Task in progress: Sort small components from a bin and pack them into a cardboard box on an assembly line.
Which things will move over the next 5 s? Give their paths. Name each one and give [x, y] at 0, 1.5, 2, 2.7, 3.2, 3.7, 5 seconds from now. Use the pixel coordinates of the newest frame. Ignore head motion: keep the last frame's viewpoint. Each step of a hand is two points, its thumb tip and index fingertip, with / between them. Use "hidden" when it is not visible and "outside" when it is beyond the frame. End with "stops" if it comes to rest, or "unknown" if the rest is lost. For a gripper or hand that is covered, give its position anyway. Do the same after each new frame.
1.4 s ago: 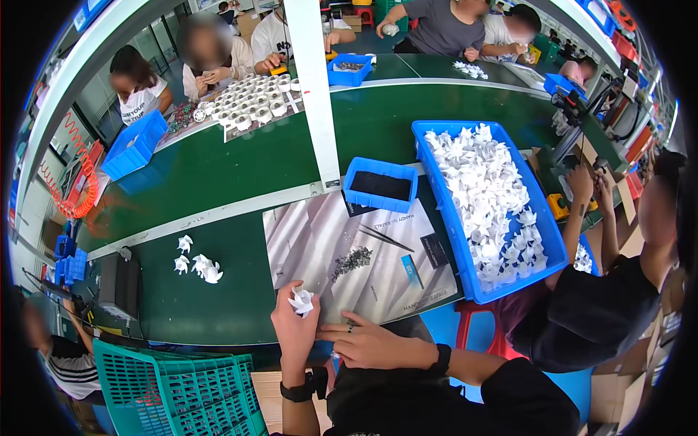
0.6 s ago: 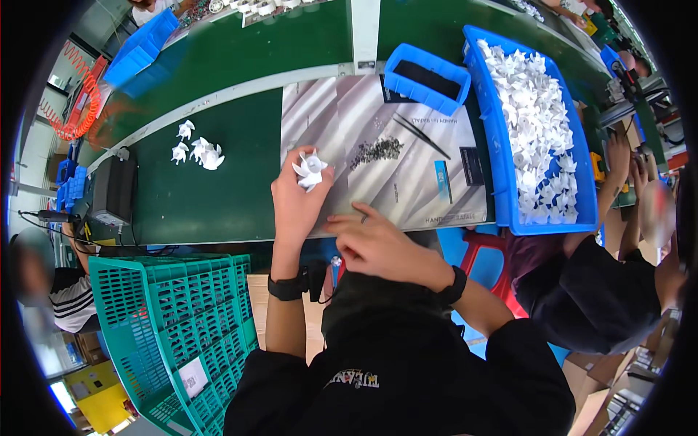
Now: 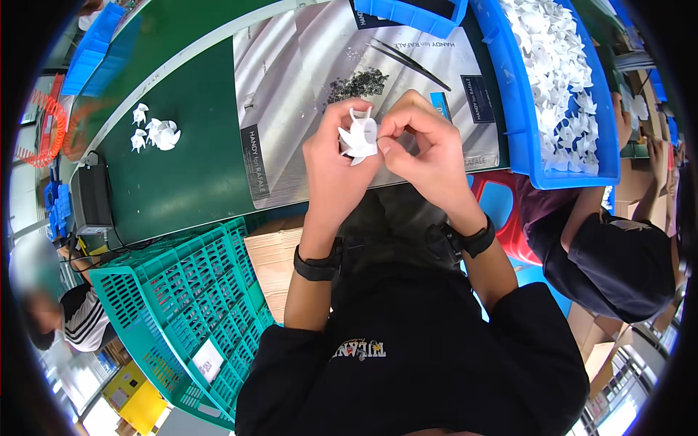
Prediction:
white plastic fan blade: [359, 135] [274, 131] [285, 131] [291, 134] [334, 152] [348, 155] hidden
left hand: [382, 138]/[366, 107] [245, 128]/[264, 99] [261, 127]/[266, 106] [301, 129]/[273, 104] [293, 122]/[330, 104] [311, 120]/[342, 103] [160, 129]/[170, 114]
right hand: [386, 143]/[386, 136] [352, 110]/[358, 111] [344, 116]/[347, 111] [362, 121]/[358, 116] [353, 152]/[351, 145] [368, 153]/[364, 153] [410, 127]/[402, 123]

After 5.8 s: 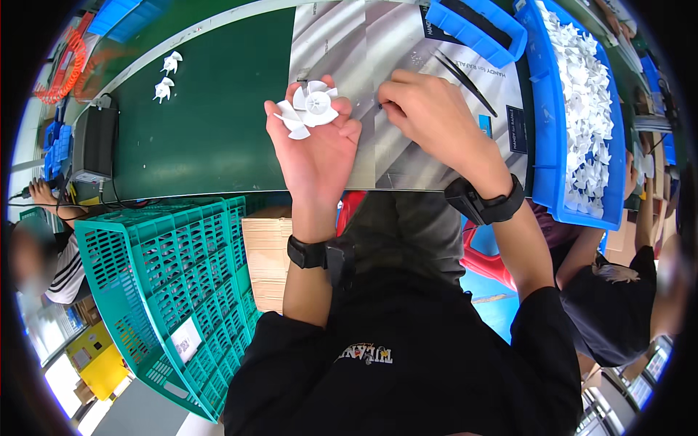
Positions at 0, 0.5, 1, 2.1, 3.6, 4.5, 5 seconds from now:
bunch of white plastic fan blades: [308, 108] [340, 108] [364, 112] [363, 112] [336, 150] [345, 130] [313, 135]
left hand: [267, 105]/[295, 84] [294, 100]/[334, 84] [320, 103]/[356, 91] [362, 98]/[358, 100] [321, 173]/[302, 137] [349, 144]/[345, 101] [327, 148]/[325, 109]
right hand: [394, 105]/[394, 99] [398, 122]/[395, 118] [392, 118]/[391, 112] [418, 128]/[417, 121] [387, 130]/[383, 124] [415, 135]/[405, 118] [410, 132]/[408, 125]

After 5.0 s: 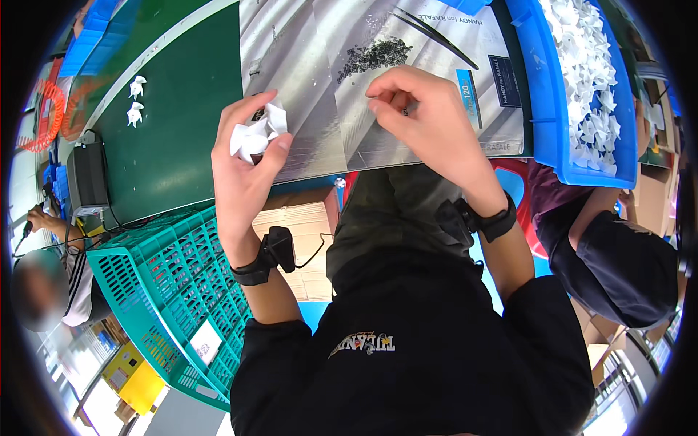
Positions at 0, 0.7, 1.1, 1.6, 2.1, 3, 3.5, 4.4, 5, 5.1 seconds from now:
bunch of white plastic fan blades: [257, 133] [250, 125] [207, 135] [211, 137] [340, 115] [362, 119] [293, 102] [301, 97] [317, 105] [321, 107]
left hand: [290, 137]/[279, 99] [268, 124]/[256, 94] [207, 137]/[202, 103] [206, 137]/[199, 105] [355, 118]/[345, 73] [384, 133]/[376, 89] [244, 106]/[274, 85] [284, 98]/[299, 77] [329, 111]/[330, 64] [334, 114]/[338, 63]
right hand: [379, 103]/[375, 96] [375, 84]/[376, 79] [293, 110]/[293, 105] [291, 128]/[291, 119] [380, 115]/[378, 110] [401, 122]/[397, 115] [452, 54]/[442, 62] [366, 82]/[371, 75] [352, 99]/[352, 94] [354, 97]/[353, 92]

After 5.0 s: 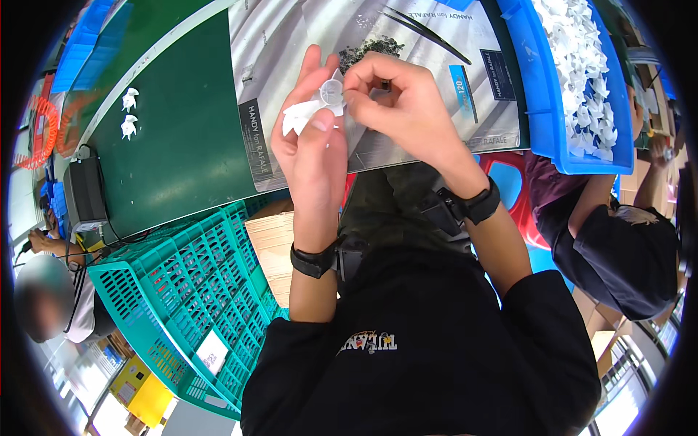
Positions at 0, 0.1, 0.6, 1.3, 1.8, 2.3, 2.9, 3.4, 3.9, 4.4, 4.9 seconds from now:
bunch of white plastic fan blades: [314, 108] [318, 110] [323, 123] [291, 126] [311, 101] [320, 104] [321, 112] [322, 112] [320, 117] [337, 91] [375, 99]
left hand: [327, 114]/[325, 66] [333, 116]/[333, 65] [356, 125]/[343, 68] [296, 133]/[291, 105] [315, 110]/[292, 84] [313, 106]/[305, 86] [318, 105]/[314, 98] [314, 105]/[313, 97] [310, 108]/[310, 101] [310, 76]/[334, 60] [356, 88]/[371, 82]
right hand: [349, 101]/[348, 96] [351, 99]/[350, 94] [357, 99]/[354, 94] [426, 45]/[426, 46] [418, 53]/[418, 48] [419, 55]/[423, 50] [415, 54]/[417, 47] [415, 58]/[415, 48] [417, 62]/[417, 55] [427, 71]/[428, 65] [377, 113]/[384, 110]

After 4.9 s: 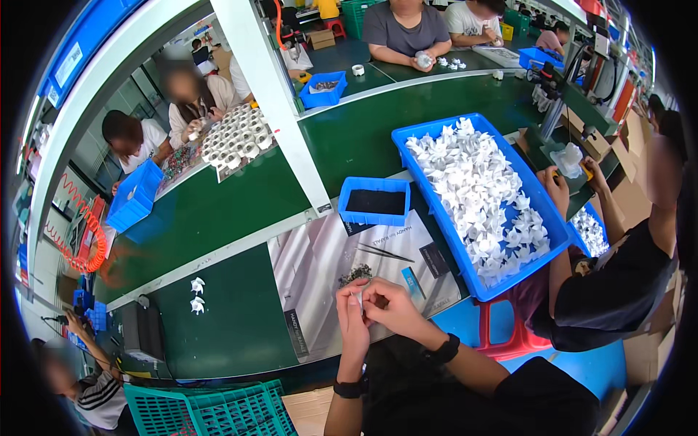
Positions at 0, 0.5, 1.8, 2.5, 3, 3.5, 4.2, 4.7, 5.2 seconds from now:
left hand: [348, 294]/[356, 289] [347, 290]/[355, 286] [306, 305]/[301, 294] [217, 288]/[203, 277] [216, 292]/[201, 283] stops
right hand: [362, 307]/[366, 304] [363, 302]/[366, 299] [385, 298]/[383, 296] [383, 300]/[380, 298] unknown

